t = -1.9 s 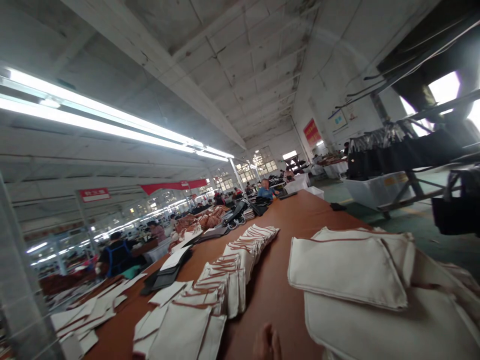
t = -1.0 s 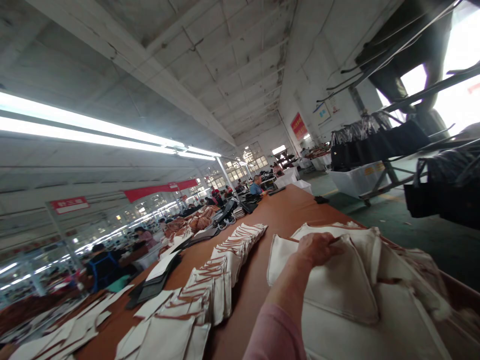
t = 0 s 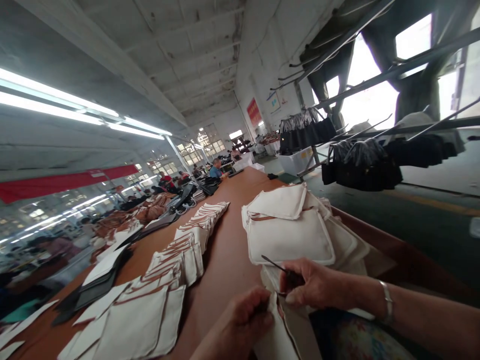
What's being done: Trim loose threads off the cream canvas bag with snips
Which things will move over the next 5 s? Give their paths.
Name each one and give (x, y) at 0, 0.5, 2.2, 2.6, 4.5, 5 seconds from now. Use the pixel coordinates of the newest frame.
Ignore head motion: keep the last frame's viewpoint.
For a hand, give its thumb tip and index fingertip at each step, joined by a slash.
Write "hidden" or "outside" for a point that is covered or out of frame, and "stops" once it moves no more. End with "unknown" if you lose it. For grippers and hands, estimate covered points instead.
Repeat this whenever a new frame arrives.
cream canvas bag with brown zipper: (289, 335) outside outside outside hidden outside
dark thread snips: (283, 270) (304, 322) (329, 350) (320, 297) hidden (291, 305)
left hand: (280, 321)/(283, 320) (306, 338)/(306, 346) (308, 318)/(310, 353) (323, 341)/outside unknown
right hand: (293, 309)/(286, 294) (312, 333)/(312, 333) (334, 338)/(329, 346) (322, 319)/(323, 326) unknown

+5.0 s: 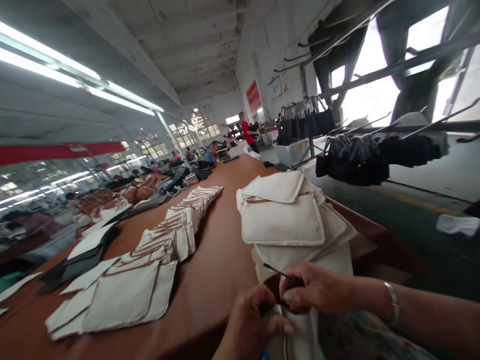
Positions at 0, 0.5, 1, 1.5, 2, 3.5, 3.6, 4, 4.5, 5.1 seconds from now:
cream canvas bag with brown zipper: (294, 335) (295, 329) (302, 318) (307, 322) (309, 324) hidden (318, 321) (311, 317) (312, 322) (316, 324)
dark thread snips: (283, 275) (282, 278) (282, 262) (283, 266) (283, 267) hidden (304, 259) (312, 299) (289, 266) (294, 265)
left hand: (296, 331)/(276, 319) (288, 309)/(278, 314) (285, 295)/(283, 307) (295, 302)/(285, 306) (288, 299)/(288, 310) unknown
right hand: (289, 310)/(291, 306) (289, 306)/(289, 306) (285, 294)/(290, 290) (291, 296)/(292, 295) (293, 292)/(294, 293) unknown

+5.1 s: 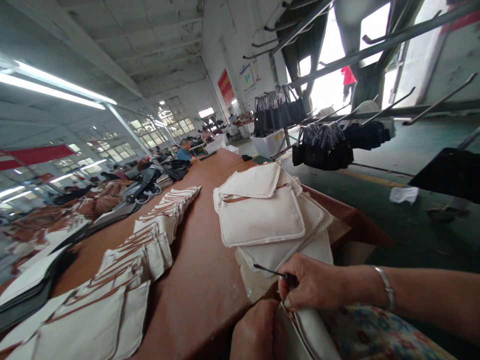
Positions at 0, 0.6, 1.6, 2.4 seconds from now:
cream canvas bag with brown zipper: (304, 338) (310, 339) (309, 343) (313, 346)
dark thread snips: (276, 273) (281, 270) (291, 290) (314, 337)
right hand: (292, 308)/(286, 307) (296, 306)/(288, 305) (298, 317)/(297, 314) (305, 316)/(308, 319)

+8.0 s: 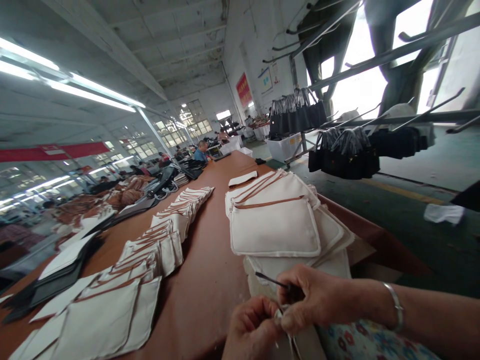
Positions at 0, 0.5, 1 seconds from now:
cream canvas bag with brown zipper: (299, 345) (299, 337) (294, 334)
dark thread snips: (277, 284) (278, 278) (299, 304)
left hand: (285, 325)/(279, 328) (286, 307)/(276, 324) (270, 293)/(279, 324)
right hand: (286, 332)/(286, 314) (291, 314)/(284, 309) (295, 314)/(295, 323)

